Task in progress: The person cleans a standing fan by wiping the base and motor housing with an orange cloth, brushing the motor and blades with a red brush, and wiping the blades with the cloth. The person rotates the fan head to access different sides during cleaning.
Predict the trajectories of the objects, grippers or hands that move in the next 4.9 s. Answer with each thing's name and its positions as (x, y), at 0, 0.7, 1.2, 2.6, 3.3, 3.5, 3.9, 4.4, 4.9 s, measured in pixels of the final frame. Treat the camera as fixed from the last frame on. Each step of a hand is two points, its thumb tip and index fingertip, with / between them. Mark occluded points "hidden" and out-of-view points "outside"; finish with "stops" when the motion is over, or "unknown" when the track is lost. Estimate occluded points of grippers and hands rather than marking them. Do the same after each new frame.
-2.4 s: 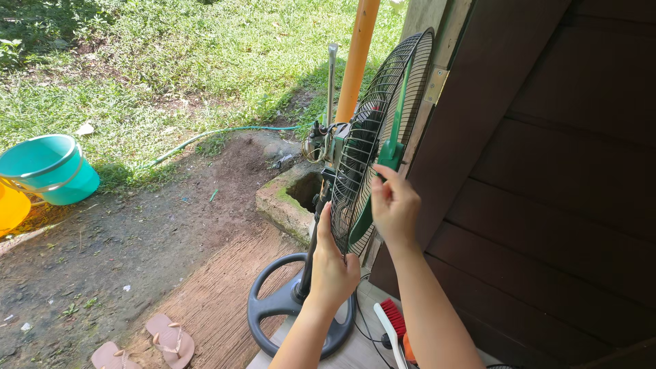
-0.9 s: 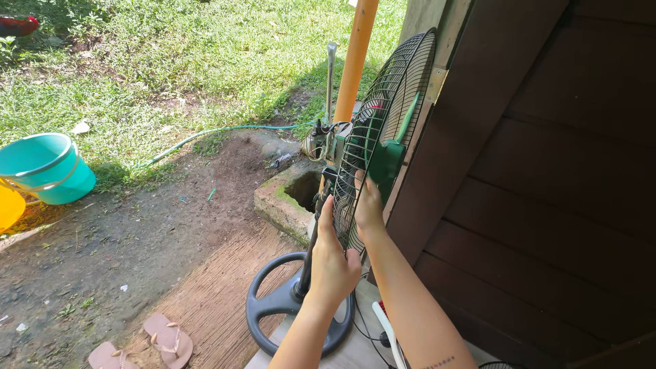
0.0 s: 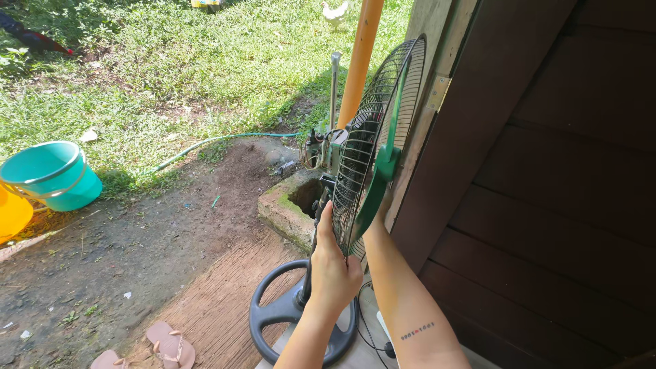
left hand: (344, 256)/(322, 203) (349, 262)/(327, 210) (343, 263)/(319, 210) (347, 259)/(320, 208) (347, 253)/(325, 200) (347, 254)/(322, 204) (348, 259)/(324, 206) (380, 277)/(381, 261) (413, 264)/(415, 227)
right hand: (373, 179)/(361, 177) (381, 171)/(376, 175) (379, 172)/(397, 162) (418, 157)/(410, 148) (395, 164)/(377, 165) (419, 154)/(421, 125) (384, 173)/(396, 156) (394, 160)/(383, 163) (393, 158)/(396, 154)

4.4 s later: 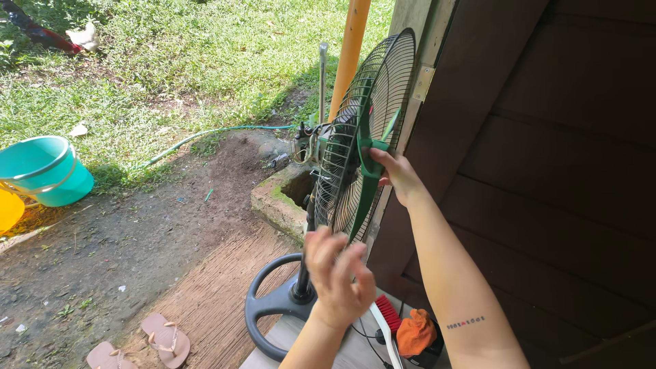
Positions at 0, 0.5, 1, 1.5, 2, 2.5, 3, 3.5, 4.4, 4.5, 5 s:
green three-blade fan propeller: (373, 158) (371, 154) (375, 159) (362, 151) (358, 153) (366, 153) (367, 157) (370, 152) (376, 158) (376, 156) (371, 161)
black standing fan with wire guard: (348, 150) (348, 145) (353, 150) (341, 141) (336, 139) (343, 136) (348, 135) (346, 136) (356, 136) stops
left hand: (357, 259)/(357, 242) (388, 245)/(387, 209) (363, 181)/(367, 172) (339, 179)/(339, 152) (331, 161)/(340, 130) (336, 148)/(350, 122) (350, 147)/(371, 118) (350, 155)/(366, 118) (360, 147)/(379, 117) (359, 147)/(376, 119) (355, 150)/(380, 124)
right hand: (376, 150)/(367, 153) (375, 147)/(379, 144) (384, 182)/(385, 133) (349, 169)/(357, 131) (336, 169)/(349, 132) (345, 162)/(360, 126) (349, 167)/(360, 136) (344, 173)/(358, 131) (357, 162)/(368, 130) (357, 163)/(367, 132) (352, 165)/(366, 135)

